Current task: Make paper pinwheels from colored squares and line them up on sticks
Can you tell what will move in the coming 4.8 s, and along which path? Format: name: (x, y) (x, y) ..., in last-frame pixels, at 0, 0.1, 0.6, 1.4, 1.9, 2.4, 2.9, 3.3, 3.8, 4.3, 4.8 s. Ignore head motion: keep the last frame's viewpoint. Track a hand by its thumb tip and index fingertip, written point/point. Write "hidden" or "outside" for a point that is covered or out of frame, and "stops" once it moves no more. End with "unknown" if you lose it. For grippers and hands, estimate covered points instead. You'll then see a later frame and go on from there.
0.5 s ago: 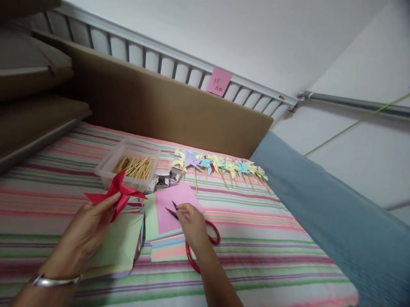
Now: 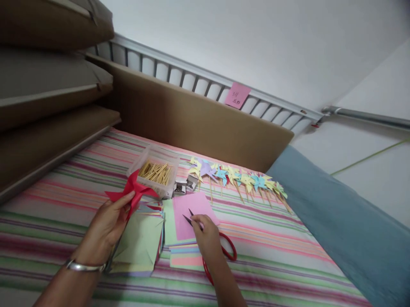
red paper pinwheel: (133, 194) (134, 192) (119, 189) (100, 186) (108, 184) (125, 189) (145, 192) (153, 196) (153, 197) (153, 197) (173, 211)
wooden stick: hidden hidden hidden hidden hidden (176, 197) (179, 212) (187, 214) (188, 214) (183, 213) (187, 216)
left hand: (135, 196)/(135, 192) (136, 196)/(134, 192) (125, 192)/(119, 190) (105, 192)/(101, 186) (112, 190)/(108, 185) (127, 195)/(123, 187) (145, 198)/(146, 191) (152, 201)/(154, 195) (152, 203)/(157, 195) (154, 202)/(154, 197) (172, 212)/(170, 208)
right hand: (196, 220)/(190, 219) (191, 218)/(187, 217) (188, 220)/(184, 220) (154, 172)/(156, 171) (156, 166)/(160, 163) (187, 202)/(187, 205) (194, 213)/(193, 214) (196, 216)/(196, 216) (201, 215)/(197, 215) (193, 216)/(190, 214) (182, 226)/(178, 228)

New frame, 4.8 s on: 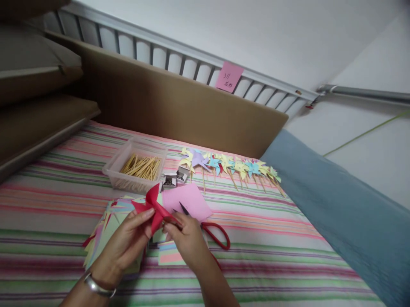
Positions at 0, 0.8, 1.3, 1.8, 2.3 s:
red paper pinwheel: (156, 209) (173, 229) stops
wooden stick: (172, 212) (179, 216) stops
left hand: (155, 210)/(151, 206) (169, 223)/(178, 223) stops
right hand: (167, 224)/(162, 227) (178, 216)/(177, 216) stops

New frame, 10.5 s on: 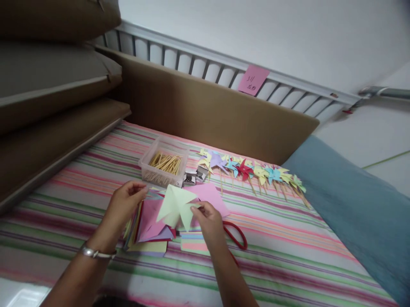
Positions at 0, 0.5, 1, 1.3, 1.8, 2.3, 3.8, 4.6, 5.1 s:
light green paper square: (177, 206) (189, 200) (185, 207) (188, 205) (138, 181) (145, 180) (149, 197) (157, 197) (158, 196)
red-handled scissors: (220, 225) (220, 225) (220, 225) (220, 225) (216, 226) (216, 226) (182, 256) (181, 249) (181, 246)
left hand: (152, 188)/(147, 187) (171, 195)/(176, 198) (183, 209)/(182, 210) (181, 204)/(185, 207) (144, 185)/(140, 177) (149, 183)/(146, 173) (152, 196)/(152, 195) (158, 197)/(161, 193) (163, 196)/(162, 193)
right hand: (193, 207)/(192, 207) (201, 203)/(201, 205) (198, 206)/(200, 211) (204, 208)/(204, 212) (224, 226)/(222, 215) (219, 239)/(218, 217) (171, 266)/(170, 257) (166, 255)/(166, 251) (173, 260)/(169, 250)

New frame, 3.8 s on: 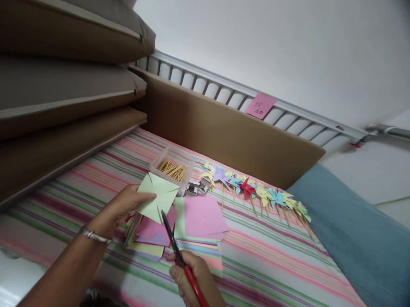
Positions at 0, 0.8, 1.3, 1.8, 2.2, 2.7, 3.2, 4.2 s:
light green paper square: (156, 197) (163, 198) (165, 198) (175, 214) (195, 241) (195, 217) (162, 190) (171, 201)
red-handled scissors: (179, 258) (179, 251) (179, 250) (222, 237) (223, 239) (223, 227) (193, 250) (190, 250)
left hand: (160, 197)/(160, 196) (165, 198)/(167, 195) (169, 198)/(168, 196) (182, 221)/(180, 219) (200, 236)/(198, 237) (198, 214)/(199, 210) (166, 192)/(165, 188) (173, 201)/(173, 198)
right hand: (169, 265)/(167, 260) (165, 254)/(164, 253) (170, 262)/(167, 253) (206, 242)/(208, 225) (212, 246)/(212, 225) (208, 229)/(212, 219) (182, 259)/(180, 250) (179, 255)/(178, 253)

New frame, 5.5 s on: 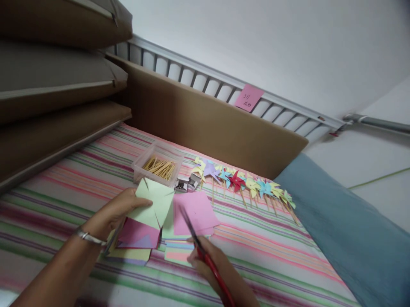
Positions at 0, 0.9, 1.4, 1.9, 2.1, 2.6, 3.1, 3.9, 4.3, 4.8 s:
light green paper square: (152, 203) (189, 220) (176, 213) (156, 197) (156, 199) (158, 200) (158, 202) (149, 196) (176, 249) (187, 226)
red-handled scissors: (200, 249) (215, 224) (207, 226) (186, 248) (183, 253) (183, 252) (182, 250) (192, 248) (205, 232) (213, 225)
left hand: (155, 204)/(157, 201) (189, 219)/(193, 217) (180, 212)/(183, 207) (160, 198)/(161, 193) (159, 199)/(162, 194) (161, 201)/(164, 195) (162, 202)/(165, 197) (156, 198)/(157, 194) (179, 247)/(185, 244) (191, 223)/(195, 217)
right hand: (194, 258)/(189, 243) (201, 226)/(205, 218) (193, 228)/(197, 218) (172, 254)/(172, 242) (171, 260)/(169, 249) (171, 261)/(169, 251) (169, 261)/(169, 252) (189, 263)/(180, 245) (193, 242)/(195, 220) (199, 229)/(203, 217)

